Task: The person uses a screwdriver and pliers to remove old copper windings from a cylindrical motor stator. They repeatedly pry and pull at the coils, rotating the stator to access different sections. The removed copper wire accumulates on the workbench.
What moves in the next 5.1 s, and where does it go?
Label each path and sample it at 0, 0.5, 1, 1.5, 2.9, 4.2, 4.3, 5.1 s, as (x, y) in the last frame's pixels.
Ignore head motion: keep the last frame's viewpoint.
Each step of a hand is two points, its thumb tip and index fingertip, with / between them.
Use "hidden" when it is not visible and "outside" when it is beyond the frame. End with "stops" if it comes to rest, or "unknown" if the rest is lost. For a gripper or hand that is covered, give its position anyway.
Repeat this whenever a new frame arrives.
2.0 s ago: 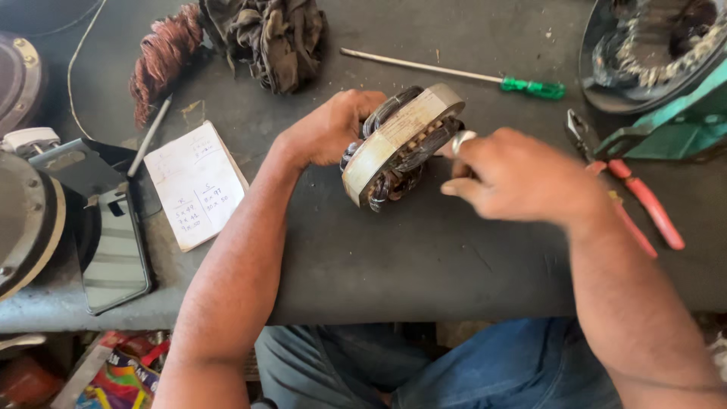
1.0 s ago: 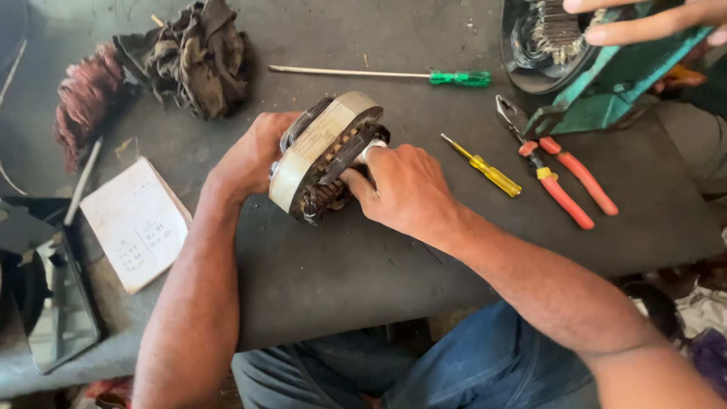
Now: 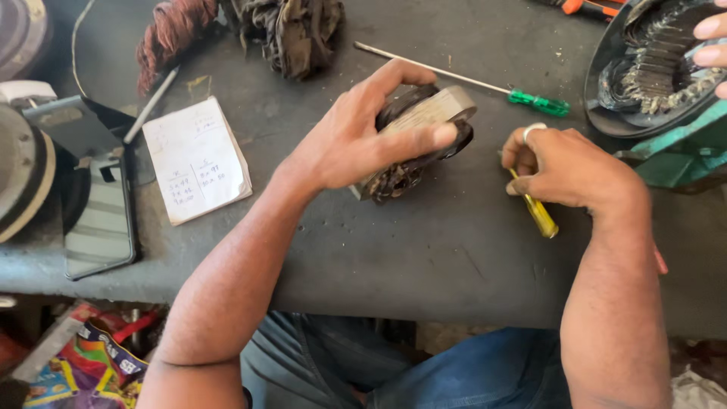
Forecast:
small motor stator with dark windings: (413, 139) (374, 135) (387, 143) (387, 140) (396, 145) (390, 132) (390, 132) (368, 104)
small yellow screwdriver: (533, 203) (470, 135) (444, 190) (454, 200) (423, 173) hidden hidden (415, 157)
left hand: (441, 140)/(424, 80) (393, 96)/(397, 69) (408, 137)/(429, 85) (422, 120)/(432, 78) (428, 132)/(445, 90) (417, 103)/(435, 73) (415, 101)/(433, 75) (350, 29)/(387, 30)
right hand: (511, 188)/(514, 166) (474, 152)/(466, 121) (445, 206)/(433, 180) (449, 204)/(448, 181) (437, 189)/(439, 182) (434, 181)/(443, 177) (428, 183)/(431, 180) (438, 179)/(422, 166)

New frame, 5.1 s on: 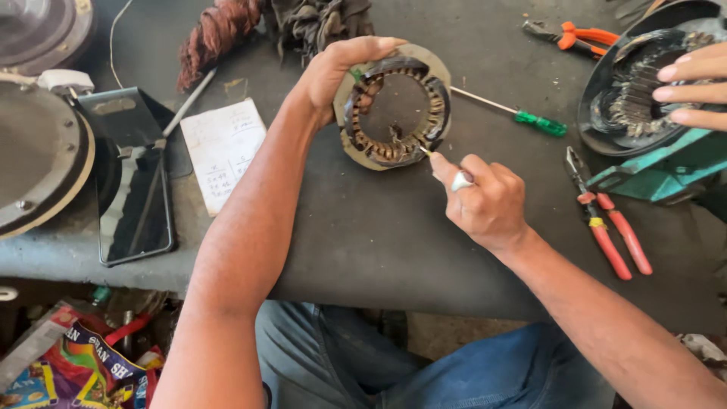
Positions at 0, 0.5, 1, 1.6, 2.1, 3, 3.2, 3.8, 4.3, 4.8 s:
small motor stator with dark windings: (393, 107) (389, 101) (395, 103) (427, 126) (435, 133) (435, 148) (435, 146) (431, 145) (435, 149) (445, 152)
small yellow screwdriver: (431, 156) (442, 158) (446, 153) (445, 160) (444, 165) (457, 194) (457, 192) (437, 165) (429, 175) (421, 188)
left hand: (387, 40)/(413, 45) (380, 35)/(397, 43) (384, 40)/(403, 44) (454, 111)/(455, 79) (461, 119)/(467, 84) (450, 164)/(465, 121) (450, 164)/(465, 123) (450, 139)/(459, 108) (448, 148)/(456, 118) (446, 163)/(466, 123)
right hand: (451, 175)/(438, 162) (439, 165)/(445, 148) (442, 159)/(443, 143) (439, 175)/(441, 169) (445, 172)/(445, 168) (448, 194)/(453, 178) (444, 189)/(447, 179) (443, 181)/(439, 170) (424, 182)/(427, 174) (408, 194)/(411, 189)

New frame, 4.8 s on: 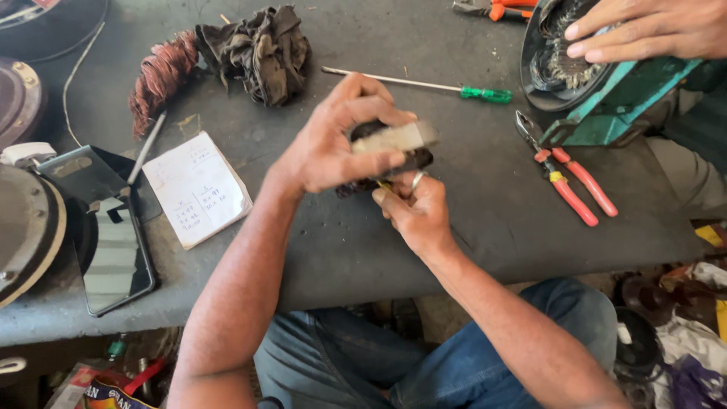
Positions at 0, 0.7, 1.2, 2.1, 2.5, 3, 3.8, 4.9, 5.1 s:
small motor stator with dark windings: (389, 150) (374, 147) (372, 145) (374, 143) (387, 135) (382, 144) (357, 157) (359, 162) (359, 138)
small yellow screwdriver: (385, 186) (394, 175) (386, 184) (492, 96) (492, 96) (492, 96) (492, 96) (492, 96) (486, 99)
left hand: (391, 160)/(401, 118) (386, 147)/(393, 109) (386, 140)/(387, 102) (361, 151)/(382, 117) (379, 161)/(383, 102) (390, 202)/(366, 108) (378, 215)/(348, 152) (356, 193)/(345, 139) (352, 142)/(336, 89)
right hand: (376, 194)/(378, 189) (391, 182)/(393, 177) (378, 191)/(379, 175) (370, 202)/(380, 164) (362, 189)/(369, 164) (367, 211)/(357, 162) (368, 211)/(356, 179) (377, 228)/(371, 179) (455, 113)/(457, 97)

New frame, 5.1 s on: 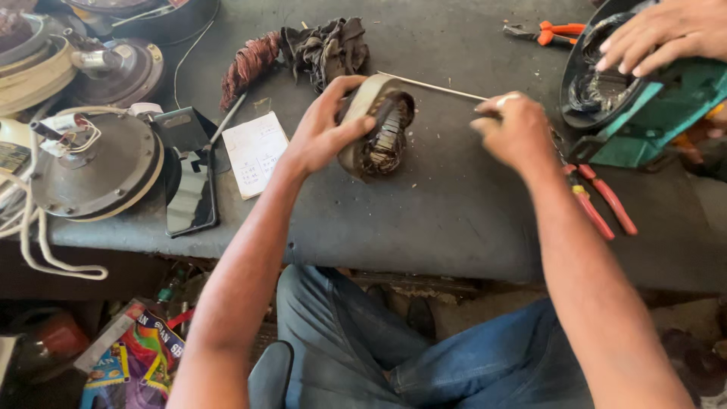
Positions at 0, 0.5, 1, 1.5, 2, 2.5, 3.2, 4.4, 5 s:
small motor stator with dark windings: (377, 127) (380, 131) (367, 117) (364, 120) (365, 121) (369, 120) (372, 123) (364, 110) (368, 110)
small yellow screwdriver: (503, 111) (496, 121) (492, 117) (404, 175) (405, 177) (407, 173) (404, 162) (385, 144) (390, 140)
left hand: (368, 127)/(364, 85) (370, 149)/(396, 104) (366, 84)/(374, 70) (366, 85)/(373, 74) (365, 88)/(373, 75) (368, 87)/(378, 76) (368, 82)/(379, 79) (339, 59)/(356, 69) (341, 63)/(358, 68)
right hand: (474, 122)/(478, 109) (496, 126)/(501, 117) (490, 110)/(486, 90) (410, 178)/(409, 159) (409, 181)/(409, 163) (411, 175)/(411, 162) (416, 163)/(412, 159) (397, 154)/(400, 149) (405, 146)/(408, 150)

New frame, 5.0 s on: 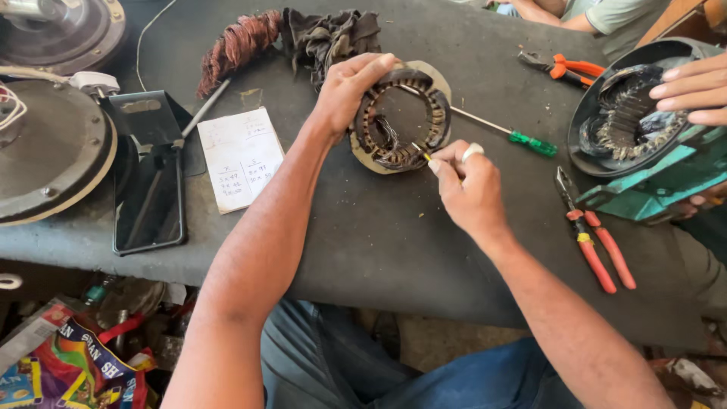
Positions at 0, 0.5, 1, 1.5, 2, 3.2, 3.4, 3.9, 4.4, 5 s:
small motor stator with dark windings: (400, 117) (440, 137) (436, 149) (433, 159) (426, 153) (439, 143) (423, 132) (419, 134) (409, 134) (414, 130)
small yellow screwdriver: (428, 158) (432, 172) (436, 185) (427, 203) (441, 203) (416, 174) (460, 184) (503, 177) stops
left hand: (383, 60)/(395, 67) (457, 117)/(451, 92) (455, 135)/(452, 112) (447, 158)/(448, 133) (429, 136)/(431, 118) (442, 146)/(443, 120) (426, 118)/(428, 96) (411, 134)/(427, 110) (412, 129)/(423, 106) (408, 131)/(421, 84)
right hand: (436, 164)/(438, 168) (437, 183)/(447, 185) (434, 193)/(431, 186) (422, 208)/(427, 193) (436, 204)/(438, 189) (421, 173)/(423, 166) (460, 195)/(462, 181) (438, 176)/(449, 180) (418, 197)/(410, 173) (419, 192)/(398, 151)

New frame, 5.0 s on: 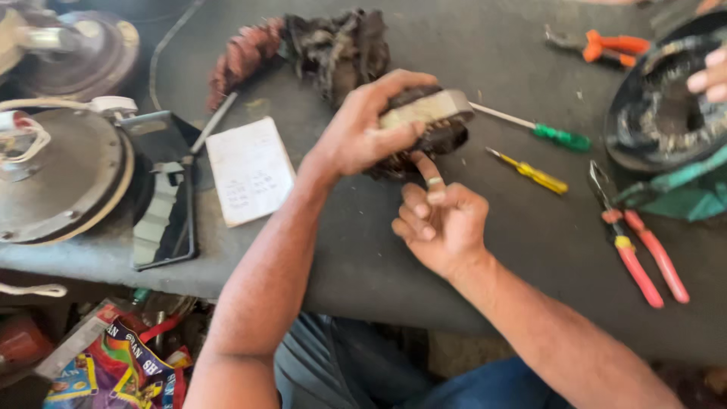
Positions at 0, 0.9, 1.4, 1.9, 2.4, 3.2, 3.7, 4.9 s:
small motor stator with dark windings: (420, 132) (418, 138) (416, 140) (416, 144) (413, 141) (409, 137) (433, 157) (428, 144)
small yellow screwdriver: (528, 172) (528, 172) (480, 182) (454, 187) (448, 186) (447, 182) hidden (531, 194)
left hand: (413, 134)/(426, 82) (409, 131)/(430, 86) (408, 138)/(430, 89) (416, 146)/(435, 97) (407, 131)/(432, 94) (395, 125)/(423, 89) (434, 167)/(453, 118) (414, 137)/(445, 97)
right hand: (429, 198)/(407, 153) (458, 179)/(452, 162) (485, 189)/(488, 178) (448, 192)/(450, 177) (442, 192)/(442, 177) (445, 190)/(446, 177) (439, 182)/(433, 191) (611, 247)/(623, 239)

